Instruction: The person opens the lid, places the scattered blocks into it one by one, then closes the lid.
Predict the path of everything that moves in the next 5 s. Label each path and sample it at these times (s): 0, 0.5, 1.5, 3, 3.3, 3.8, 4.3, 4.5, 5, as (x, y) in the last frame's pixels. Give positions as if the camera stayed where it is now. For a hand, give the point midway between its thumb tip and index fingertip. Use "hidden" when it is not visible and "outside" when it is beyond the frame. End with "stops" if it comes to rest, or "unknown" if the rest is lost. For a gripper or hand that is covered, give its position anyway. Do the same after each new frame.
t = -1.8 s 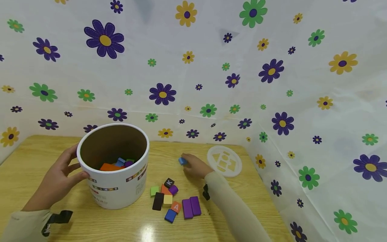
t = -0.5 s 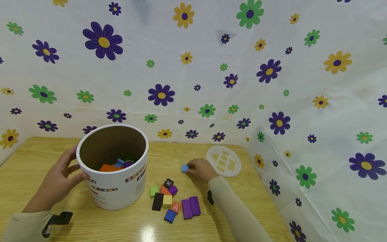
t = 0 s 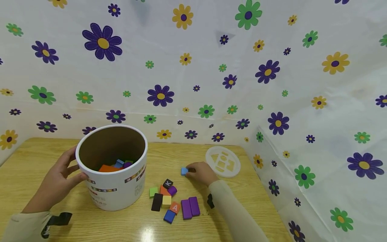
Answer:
light blue cube block: (184, 171) (185, 173) (185, 174) (165, 145) (155, 141) (136, 143) (128, 146) (127, 147) hidden
right hand: (187, 170) (187, 173) (188, 173) (169, 145) (160, 142) (143, 144) (134, 146) stops

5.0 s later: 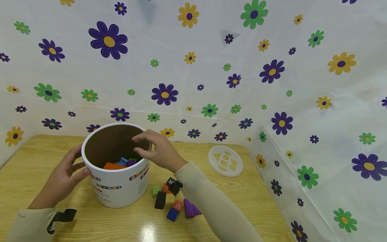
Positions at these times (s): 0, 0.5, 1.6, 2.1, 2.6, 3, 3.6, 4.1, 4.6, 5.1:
purple cylinder block: (176, 189) (176, 189) (176, 190) (178, 189) (185, 184) (193, 171) (198, 161) (198, 159) (195, 148) (185, 137)
left hand: (96, 153) (96, 153) (96, 154) (96, 153) (97, 153) (96, 154) (99, 153) (106, 159) stops
right hand: (137, 145) (148, 145) (177, 187) (180, 186) (187, 181) (195, 170) (200, 162) (201, 159) (198, 149) (189, 139)

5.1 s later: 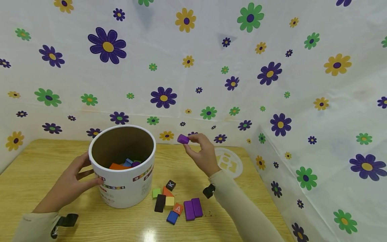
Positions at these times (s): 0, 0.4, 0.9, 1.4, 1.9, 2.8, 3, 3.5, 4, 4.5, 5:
purple cylinder block: (183, 139) (170, 135) (150, 135) (138, 139) (136, 140) (135, 147) hidden hidden hidden hidden hidden
right hand: (187, 141) (175, 137) (156, 137) (145, 140) (142, 141) (143, 141) (143, 141) (145, 141) (168, 149) (176, 173) (172, 182)

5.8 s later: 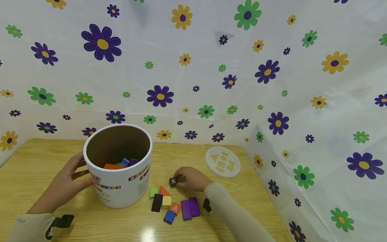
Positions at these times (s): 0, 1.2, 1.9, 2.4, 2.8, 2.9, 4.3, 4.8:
black cube with letter K: (174, 182) (189, 163) (191, 159) (192, 154) (190, 152) (189, 151) (165, 141) (150, 141)
right hand: (177, 180) (191, 162) (194, 159) (194, 153) (193, 151) (193, 151) (170, 141) (156, 141)

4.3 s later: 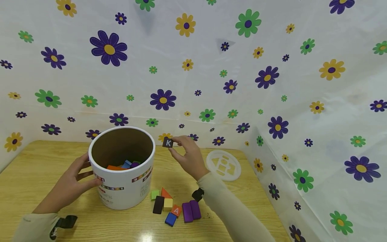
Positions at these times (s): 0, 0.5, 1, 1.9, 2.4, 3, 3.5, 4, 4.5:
black cube with letter K: (168, 143) (154, 142) (142, 142) (129, 143) (127, 144) hidden hidden hidden hidden
right hand: (172, 144) (159, 143) (148, 143) (135, 143) (134, 146) (135, 146) (135, 147) (153, 150) (184, 176)

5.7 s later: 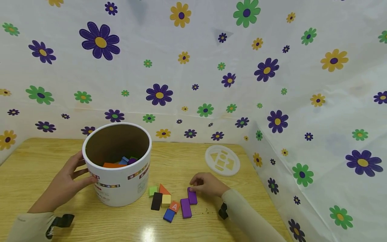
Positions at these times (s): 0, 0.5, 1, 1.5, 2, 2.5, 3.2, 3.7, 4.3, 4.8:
purple rectangular block: (192, 196) (191, 190) (190, 190) (188, 188) (188, 179) (187, 178) stops
right hand: (191, 185) (192, 182) (192, 182) (192, 182) (193, 179) (193, 177) stops

